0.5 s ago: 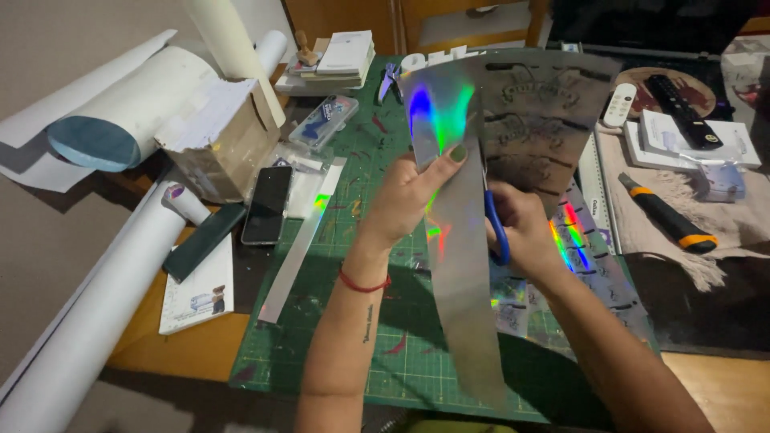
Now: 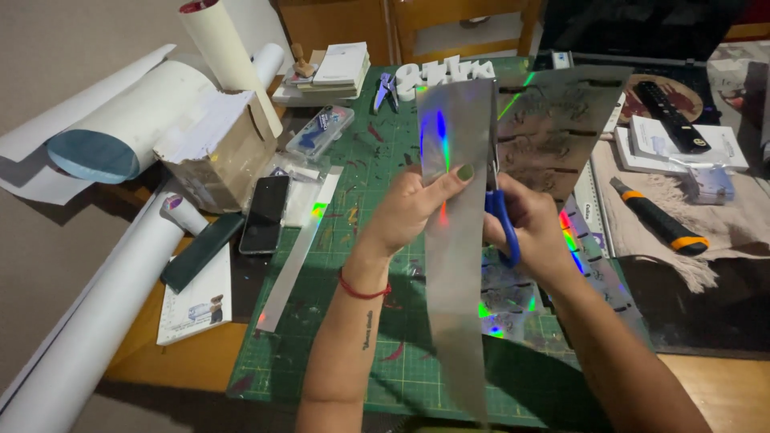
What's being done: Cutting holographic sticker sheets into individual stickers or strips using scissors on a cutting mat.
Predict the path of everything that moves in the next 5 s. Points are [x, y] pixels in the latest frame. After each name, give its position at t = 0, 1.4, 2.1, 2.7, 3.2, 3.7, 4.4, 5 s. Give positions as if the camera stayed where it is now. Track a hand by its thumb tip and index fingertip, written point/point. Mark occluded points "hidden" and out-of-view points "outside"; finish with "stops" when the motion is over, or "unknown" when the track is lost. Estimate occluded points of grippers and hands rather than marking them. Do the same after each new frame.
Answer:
blue-handled scissors: [497, 198] [516, 176] [552, 152] [537, 163] [511, 197] [507, 197] [503, 201] [507, 173]
wide blank holographic strip: [455, 241] [461, 244] [351, 186] [321, 227] [349, 261] [351, 262] [303, 262] [303, 262]
printed holographic sticker sheet: [547, 150] [537, 166] [477, 255] [477, 255] [477, 255] [477, 255] [477, 255] [464, 230]
printed holographic sticker sheet: [508, 289] [508, 289] [508, 289] [508, 289] [508, 289] [508, 289] [508, 289] [509, 217]
left hand: [458, 177]/[457, 209] [497, 173]/[488, 204] [350, 145]/[359, 134] [335, 198]/[315, 193] [435, 245]/[414, 236] [389, 278]/[368, 243] [453, 256]/[430, 233] [456, 218]/[435, 176]
right hand: [463, 216]/[470, 207] [484, 198]/[489, 192] [522, 163]/[526, 176] [510, 176]/[514, 174] [508, 216]/[517, 200] [514, 219]/[512, 197] [507, 222]/[514, 201] [495, 187]/[503, 164]

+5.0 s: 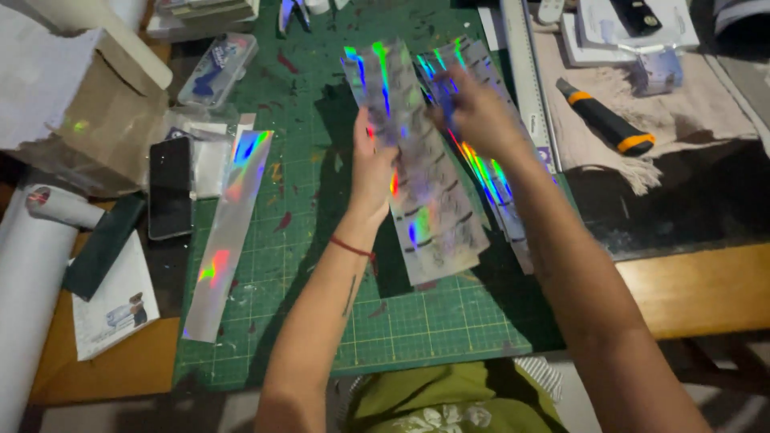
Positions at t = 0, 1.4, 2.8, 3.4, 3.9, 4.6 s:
blue-handled scissors: [443, 91] [530, 88] [442, 191] [443, 253] [447, 254] [440, 255]
printed holographic sticker sheet: [407, 166] [490, 153] stops
long white ruler: [526, 72] [526, 72] [325, 91] [358, 136] [358, 145] [369, 132]
left hand: [396, 153]/[365, 107] [458, 197]/[454, 161] [311, 67]/[315, 55] [341, 84]/[358, 71] [344, 90]/[365, 71] [354, 97]/[380, 74]
right hand: [431, 112]/[437, 82] [541, 109]/[549, 95] [418, 212]/[423, 154] [429, 292]/[419, 244] [437, 294]/[426, 255] [440, 299]/[430, 259]

